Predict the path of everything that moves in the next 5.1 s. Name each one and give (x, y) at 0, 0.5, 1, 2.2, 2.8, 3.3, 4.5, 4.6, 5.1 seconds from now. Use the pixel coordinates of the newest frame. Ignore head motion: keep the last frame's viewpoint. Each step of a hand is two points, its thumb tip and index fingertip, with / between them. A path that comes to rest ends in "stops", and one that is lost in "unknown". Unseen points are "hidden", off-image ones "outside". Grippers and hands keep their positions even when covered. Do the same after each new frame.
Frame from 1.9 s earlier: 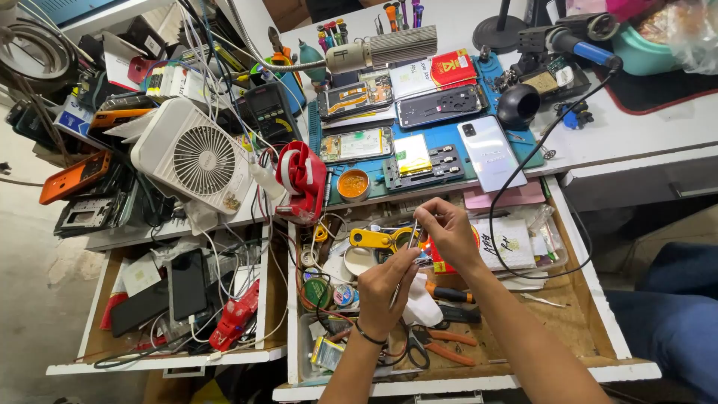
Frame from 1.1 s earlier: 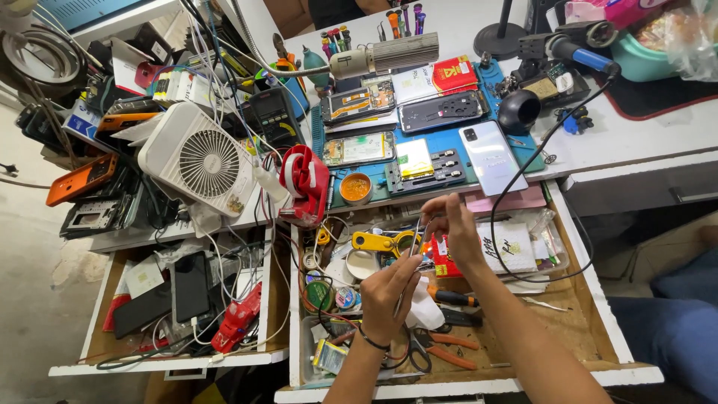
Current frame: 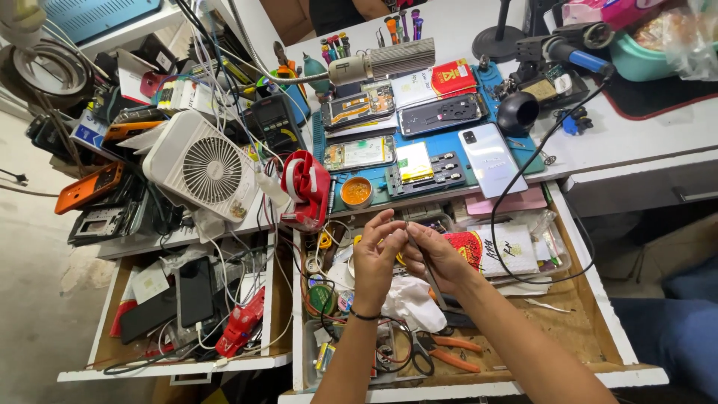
metal tweezers: (426, 267) (426, 270) (428, 268) (427, 270) (425, 273) (427, 273) (434, 248) (435, 244) (427, 252)
left hand: (402, 233)/(404, 222) (401, 232)/(403, 228) (399, 232)/(400, 230) (397, 230)/(399, 228) (395, 230)/(399, 230) (394, 229)/(397, 229) (397, 248)/(395, 245) (379, 241)/(378, 266) (393, 216)/(400, 209)
right hand: (409, 226)/(400, 233) (406, 229)/(399, 240) (404, 233)/(401, 242) (402, 234)/(401, 243) (400, 236)/(396, 245) (399, 236)/(400, 248) (420, 215)/(409, 231) (423, 214)/(404, 225) (419, 238)/(397, 217)

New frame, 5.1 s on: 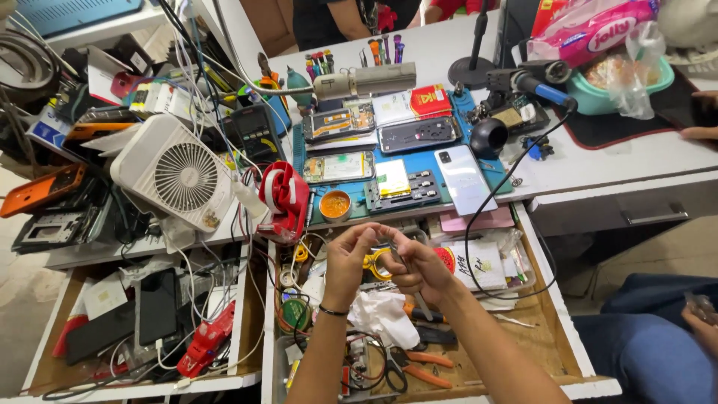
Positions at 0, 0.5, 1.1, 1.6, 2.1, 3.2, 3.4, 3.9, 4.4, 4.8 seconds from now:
metal tweezers: (405, 266) (393, 272) (391, 273) (390, 268) (390, 270) (414, 259) (413, 257) (410, 255) (401, 260) (392, 257)
left hand: (373, 229)/(380, 223) (378, 235)/(380, 233) (368, 239)/(371, 237) (375, 240)/(376, 232) (372, 233)/(373, 230) (349, 284)/(348, 319) (364, 283)/(372, 285) (367, 275)/(372, 302) (393, 291)/(392, 258) (395, 287)/(400, 274)
right hand: (398, 251)/(377, 230) (380, 248)/(373, 252) (378, 252)/(378, 267) (381, 244)/(378, 260) (378, 245)/(376, 261) (409, 226)/(407, 248) (408, 227)/(406, 248) (404, 228)/(394, 242) (400, 232)/(391, 225) (392, 243)/(384, 228)

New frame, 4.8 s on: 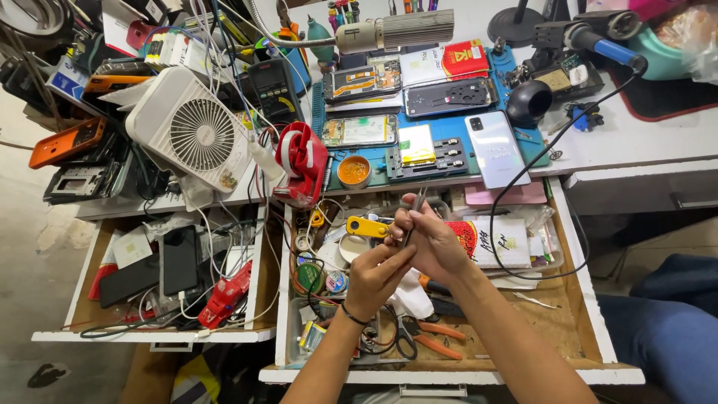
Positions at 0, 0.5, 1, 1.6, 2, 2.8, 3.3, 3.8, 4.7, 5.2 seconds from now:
metal tweezers: (411, 228) (392, 239) (355, 203) (328, 150) (332, 147) (329, 147) (330, 150) (308, 141) (327, 147) (321, 147)
left hand: (411, 259)/(418, 247) (401, 243)/(398, 220) (352, 205)/(357, 198) (336, 148)/(333, 159) (339, 148)/(334, 157) (336, 149)/(332, 158) (332, 147)/(331, 158) (311, 139)/(321, 147) (336, 149)/(339, 159) (325, 145)/(329, 150)
right hand: (412, 213)/(404, 198) (414, 215)/(403, 222) (394, 223)/(386, 200) (402, 210)/(393, 194) stops

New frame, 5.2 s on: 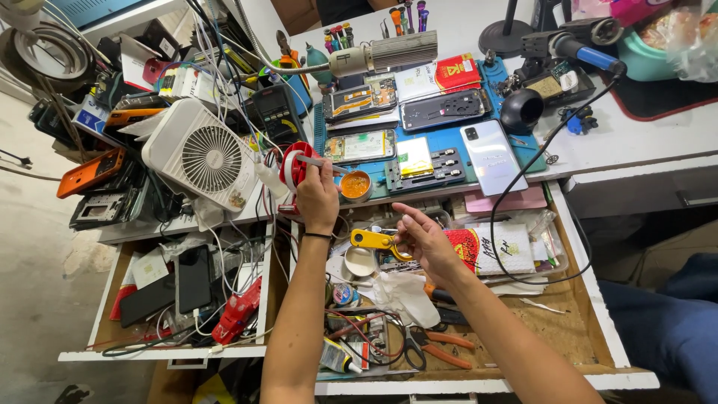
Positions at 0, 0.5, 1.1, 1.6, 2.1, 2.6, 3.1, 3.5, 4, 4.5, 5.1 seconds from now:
metal tweezers: (324, 165) (314, 162) (367, 170) (386, 171) (393, 177) (396, 175) (399, 176) stops
left hand: (328, 162)/(332, 167) (312, 158)/(319, 159) (372, 171)/(376, 167) (394, 172)/(395, 167) (398, 176)/(399, 171) (401, 177)/(401, 171) (404, 178)/(404, 173) stops
right hand: (406, 219)/(397, 206) (409, 216)/(400, 203) (436, 201)/(431, 183) (436, 192)/(431, 169) (437, 199)/(427, 174) stops

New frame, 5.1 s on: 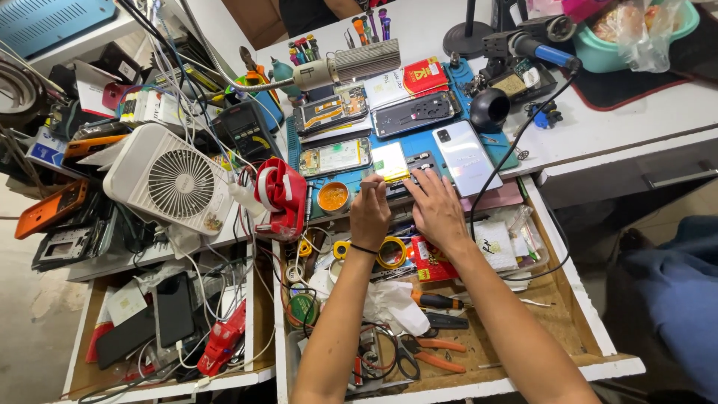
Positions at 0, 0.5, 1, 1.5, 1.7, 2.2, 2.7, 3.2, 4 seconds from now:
metal tweezers: (379, 184) (379, 182) (379, 182) (381, 182) (382, 181) (383, 182) (323, 183) (313, 181) (289, 184)
left hand: (381, 186)/(382, 184) (382, 186)/(382, 182) (382, 186)/(383, 183) (386, 185)/(386, 182) (386, 185)/(386, 183) (388, 184)/(388, 184) (332, 183)/(334, 177) (319, 181)/(319, 185) (292, 182)/(298, 182)

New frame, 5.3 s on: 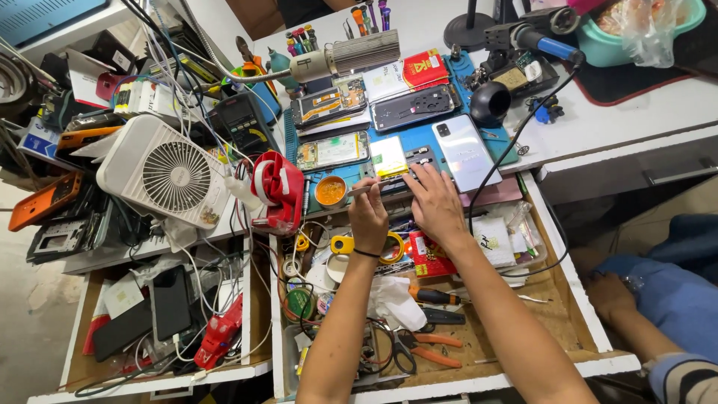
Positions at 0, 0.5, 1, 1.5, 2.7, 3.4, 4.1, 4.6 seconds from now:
metal tweezers: (372, 186) (374, 185) (376, 184) (376, 183) (380, 182) (329, 185) (313, 173) (314, 175)
left hand: (374, 187)/(376, 181) (375, 186)/(375, 181) (376, 185)/(376, 179) (377, 185)/(377, 179) (382, 184)/(382, 179) (338, 181)/(338, 178) (319, 175)/(321, 176) (319, 175)/(320, 177)

